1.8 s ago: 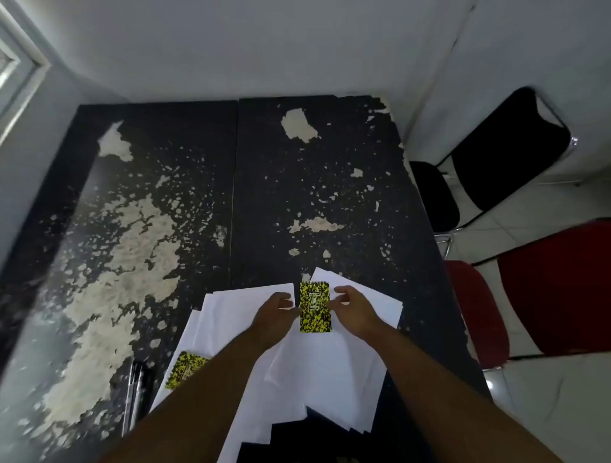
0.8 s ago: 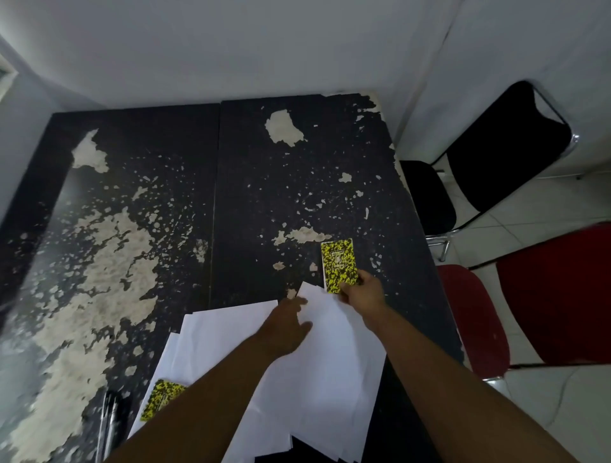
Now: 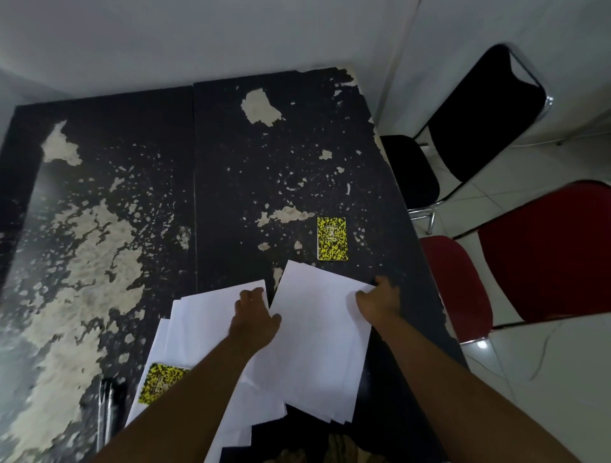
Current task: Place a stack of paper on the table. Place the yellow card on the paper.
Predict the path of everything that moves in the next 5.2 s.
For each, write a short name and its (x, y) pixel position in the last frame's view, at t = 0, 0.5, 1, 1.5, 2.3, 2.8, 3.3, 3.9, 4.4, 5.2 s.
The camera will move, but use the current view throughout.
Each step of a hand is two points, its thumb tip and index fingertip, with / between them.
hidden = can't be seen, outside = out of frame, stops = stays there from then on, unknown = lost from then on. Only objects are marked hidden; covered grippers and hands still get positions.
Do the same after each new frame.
yellow patterned card: (332, 239) (332, 239) (332, 239) (332, 239) (332, 239) (337, 238) (339, 226) (335, 241) stops
stack of white paper: (315, 339) (319, 348) (334, 320) (331, 276) (363, 326) (380, 337) (373, 309) (358, 281) stops
left hand: (281, 313)/(261, 289) (306, 336)/(286, 321) (295, 322)/(303, 299) (303, 282)/(283, 262) (312, 283)/(309, 282) (323, 255)/(338, 230) (331, 224)/(335, 212) (330, 269)/(332, 256) (331, 275)/(326, 249) (282, 289)/(271, 273)
right hand: (357, 294)/(371, 284) (351, 331)/(368, 316) (357, 335)/(372, 314) (369, 293)/(379, 266) (402, 307)/(403, 297) (416, 313)/(412, 314) (406, 286)/(405, 280) (386, 259)/(385, 253) (391, 274)/(390, 259) (336, 284)/(346, 251)

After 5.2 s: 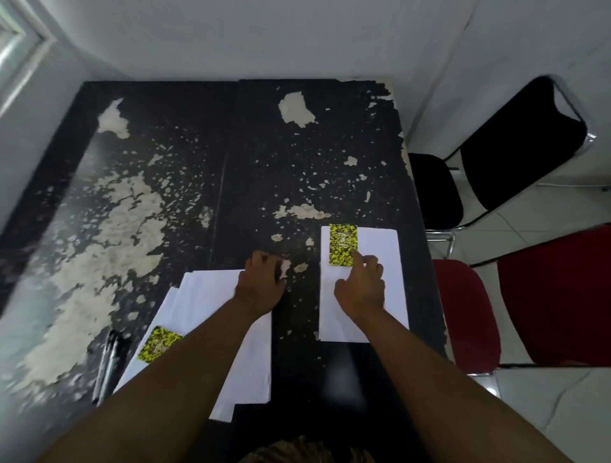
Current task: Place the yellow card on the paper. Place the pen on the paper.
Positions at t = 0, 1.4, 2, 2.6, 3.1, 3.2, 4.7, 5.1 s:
pen with black cap: (111, 369) hidden (221, 282) (356, 290) (384, 291) (385, 292) (383, 299) (383, 299)
yellow patterned card: (161, 346) (161, 346) (161, 346) (161, 346) (161, 346) (161, 346) (172, 289) (219, 257)
left hand: (287, 278)/(280, 261) (129, 349)/(129, 342) (215, 278)/(209, 274) (348, 295)/(346, 284) (346, 319)/(344, 305) (337, 317)/(337, 304) (168, 269)/(175, 274) (215, 276)/(213, 264)
right hand: (340, 283)/(355, 253) (211, 324)/(211, 297) (228, 303)/(239, 283) (360, 308)/(362, 305) (387, 307)/(389, 306) (384, 304)/(389, 299) (185, 305)/(195, 279) (231, 275)/(237, 259)

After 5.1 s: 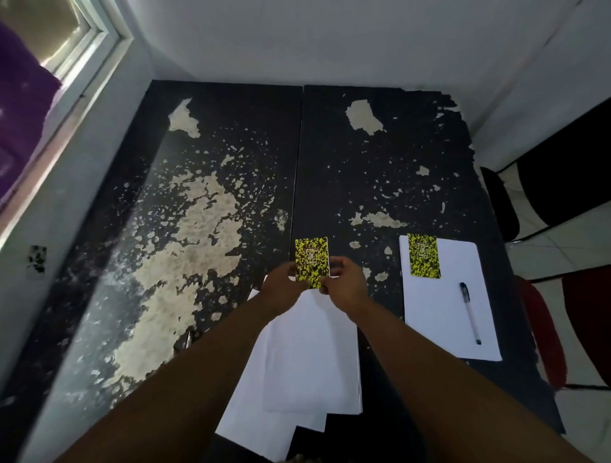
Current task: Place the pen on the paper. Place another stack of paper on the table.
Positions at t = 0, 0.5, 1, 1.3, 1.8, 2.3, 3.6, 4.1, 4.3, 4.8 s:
yellow patterned card: (312, 263) (319, 248) stops
stack of white paper: (301, 358) (301, 358) (301, 358) (299, 349) (295, 363) (312, 298) (326, 270) (346, 298) (356, 314) (362, 337)
left hand: (312, 281)/(305, 268) (320, 261)/(315, 252) (319, 266)/(312, 253) (271, 305)/(238, 290) (272, 334)/(251, 337) (289, 277)/(284, 259) (300, 274)/(279, 243) (298, 291)/(304, 277) (298, 274)/(303, 256) (313, 262)/(313, 251)
right hand: (323, 281)/(327, 265) (328, 266)/(322, 255) (327, 268)/(326, 254) (340, 301)/(358, 290) (326, 330)/(339, 319) (340, 298)/(365, 278) (355, 288)/(366, 266) (381, 301)/(382, 288) (390, 313)/(395, 302) (403, 327)/(401, 320)

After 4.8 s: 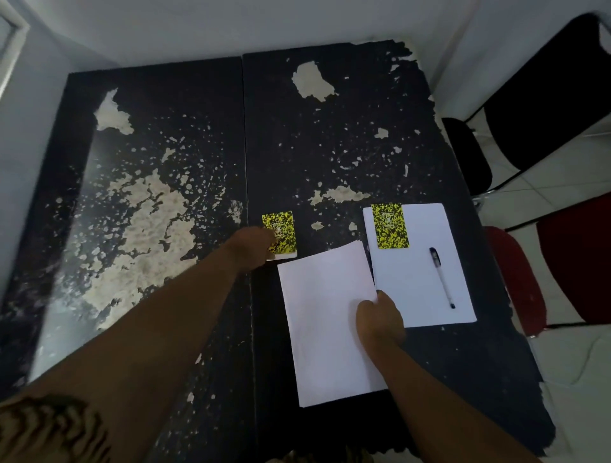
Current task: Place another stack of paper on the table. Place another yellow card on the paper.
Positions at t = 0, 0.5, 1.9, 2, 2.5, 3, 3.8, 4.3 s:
yellow patterned card: (279, 234) (285, 230) (299, 236) stops
stack of white paper: (332, 323) (309, 278) stops
pen with black cap: hidden hidden hidden hidden hidden (179, 387) (327, 296) (335, 284)
left hand: (272, 253)/(272, 240) (259, 252)/(266, 246) (270, 265)/(264, 252) (254, 275)/(247, 263) (162, 364)/(127, 362) (169, 364)/(155, 360) (314, 294)/(306, 281) (312, 319)/(311, 302)
right hand: (371, 307)/(371, 298) (344, 264)/(343, 264) (324, 271)/(329, 250) (304, 276)/(309, 254) (229, 332)/(225, 306) (239, 337)/(234, 314) (333, 309)/(332, 313) (333, 291)/(338, 300)

